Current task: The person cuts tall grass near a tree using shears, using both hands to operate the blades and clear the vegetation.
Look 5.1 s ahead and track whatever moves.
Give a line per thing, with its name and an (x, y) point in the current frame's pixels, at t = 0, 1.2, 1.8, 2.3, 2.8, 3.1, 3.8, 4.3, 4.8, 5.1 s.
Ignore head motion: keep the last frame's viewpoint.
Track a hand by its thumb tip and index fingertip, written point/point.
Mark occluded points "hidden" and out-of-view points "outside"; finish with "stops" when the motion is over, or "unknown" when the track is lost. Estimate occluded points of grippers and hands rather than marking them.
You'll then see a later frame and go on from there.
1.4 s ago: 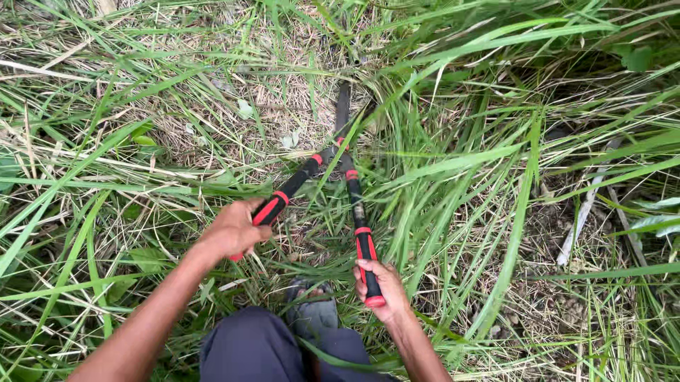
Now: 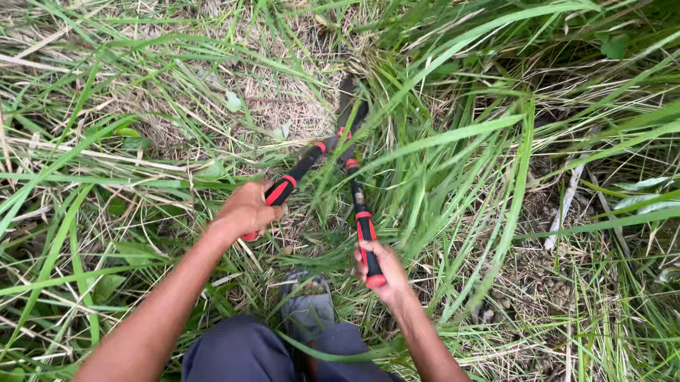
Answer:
red and black hedge shears: (340, 143) (344, 114) (346, 127) (433, 171) (276, 149) (431, 174) (359, 171) (339, 131) (335, 166) (374, 160)
left hand: (277, 215)/(275, 201) (288, 180)/(285, 161) (314, 211)/(301, 191) (361, 238)/(359, 212) (250, 260)/(236, 237) (385, 249)/(383, 220) (290, 264)/(293, 214) (286, 219)/(284, 192) (254, 276)/(251, 223) (322, 231)/(322, 199)
right hand: (366, 243)/(361, 245) (356, 209)/(349, 212) (355, 223)/(354, 229) (402, 266)/(398, 264) (338, 250)/(338, 248) (421, 273)/(414, 269) (375, 293)/(375, 285) (369, 235)/(369, 237) (380, 289)/(378, 288) (384, 270)/(378, 275)

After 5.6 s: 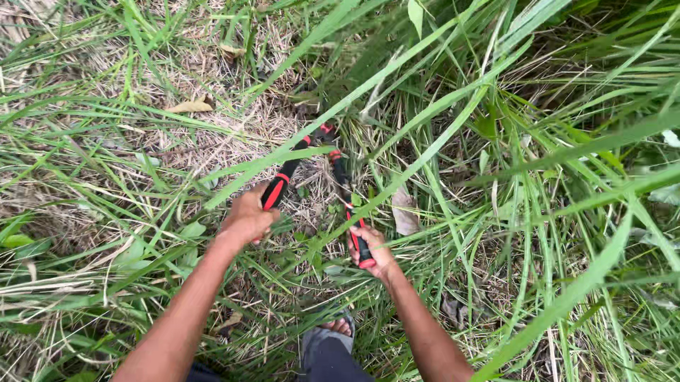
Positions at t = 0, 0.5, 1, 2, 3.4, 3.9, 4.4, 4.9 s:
red and black hedge shears: (321, 141) (326, 143) (331, 118) (338, 113) (408, 156) (391, 196) (398, 139) (402, 143)
left hand: (278, 216)/(273, 190) (283, 221)/(279, 194) (278, 165)/(275, 144) (281, 167)/(279, 162) (369, 234)/(360, 194) (307, 287)/(314, 236) (334, 192)/(337, 167) (366, 213)/(361, 185)
right hand: (355, 229)/(354, 234) (348, 233)/(346, 236) (361, 203)/(359, 209) (370, 200)/(363, 203) (400, 253)/(391, 256) (376, 321)/(378, 313) (410, 224)/(412, 226) (404, 229)/(403, 233)

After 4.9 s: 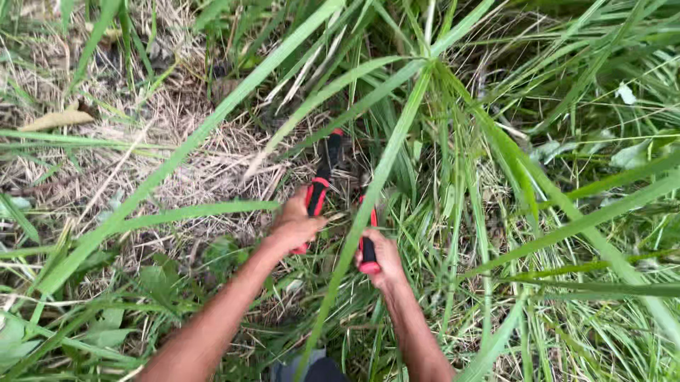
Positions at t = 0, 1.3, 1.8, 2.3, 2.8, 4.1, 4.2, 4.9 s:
red and black hedge shears: (346, 138) (325, 104) (321, 132) (422, 205) (257, 226) (448, 253) (396, 246) outside
left hand: (318, 226)/(308, 192) (288, 163)/(287, 151) (307, 212)/(295, 192) (355, 278)/(364, 224) outside/(185, 339) (367, 335)/(375, 303) (330, 330)/(333, 303) outside
right hand: (363, 234)/(363, 238) (356, 185)/(355, 189) (344, 219)/(340, 224) (373, 289)/(362, 296) (340, 355)/(341, 340) (435, 345)/(433, 351) (419, 329)/(421, 332) (255, 359)/(269, 341)

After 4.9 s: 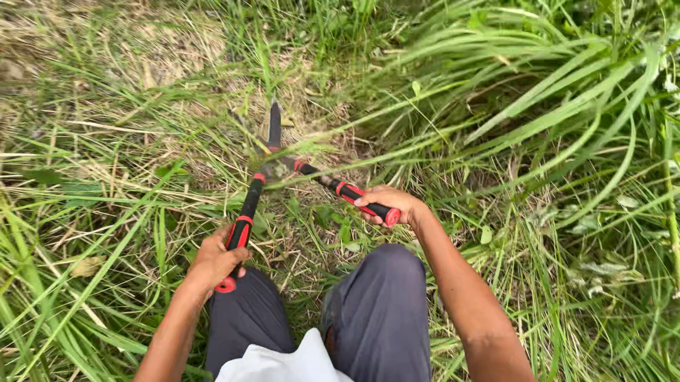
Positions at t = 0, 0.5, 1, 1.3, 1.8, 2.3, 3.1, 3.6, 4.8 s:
red and black hedge shears: (275, 163) (315, 170) (327, 122) (327, 118) (314, 117) (306, 109) (272, 119) (271, 148) (330, 100)
left hand: (249, 253)/(239, 227) (281, 240)/(275, 218) (304, 176)/(298, 167) (327, 175)/(316, 165) (285, 155)/(284, 142) (281, 138)/(281, 121) (232, 181)/(232, 162) (197, 214)/(201, 184) (274, 148)/(277, 132)
right hand: (358, 203)/(361, 207) (385, 216)/(387, 221) (370, 170)/(370, 174) (343, 169)/(344, 171) (340, 170)/(341, 177) (346, 154)/(348, 166) (305, 172)/(308, 179) (325, 212)/(326, 212) (348, 165)/(348, 172)

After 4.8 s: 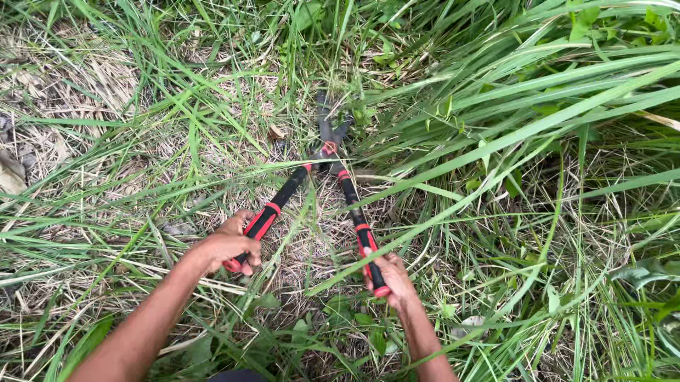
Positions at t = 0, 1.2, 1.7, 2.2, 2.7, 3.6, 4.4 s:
red and black hedge shears: (327, 156) (296, 179) (294, 141) (254, 114) (257, 153) (259, 129) (330, 118)
left hand: (258, 251)/(256, 215) (241, 291)/(233, 254) (273, 236)/(271, 216) (221, 205)/(219, 189) (217, 263)/(209, 230) (243, 224)/(240, 203) (318, 186)/(315, 184)
right hand: (371, 251)/(369, 255) (365, 272)/(365, 277) (325, 220)/(324, 230) (315, 177)/(314, 188) (307, 232)/(308, 240) (295, 208)/(294, 215) (349, 180)/(349, 191)

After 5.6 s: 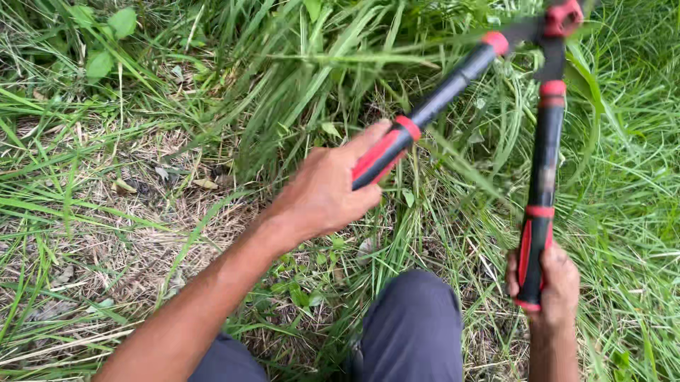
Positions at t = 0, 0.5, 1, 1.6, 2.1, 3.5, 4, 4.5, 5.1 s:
red and black hedge shears: (540, 48) (453, 218) (376, 203) (345, 259) (362, 168) (393, 195) (395, 196) (497, 221) (384, 193)
left hand: (368, 185)/(372, 114) (395, 260)/(405, 234) (278, 291)/(267, 260) (252, 317)/(245, 306) (320, 245)/(314, 251) (341, 263)/(334, 255) (375, 251)/(367, 254) (445, 245)/(440, 237) (341, 254)/(335, 248)
right hand: (546, 248)/(520, 227) (461, 321)/(448, 322) (441, 312)/(433, 293) (408, 302)/(403, 306) (400, 244)/(395, 254) (398, 283)/(399, 284) (406, 272)/(404, 275) (447, 285)/(441, 291) (393, 271)/(392, 274)

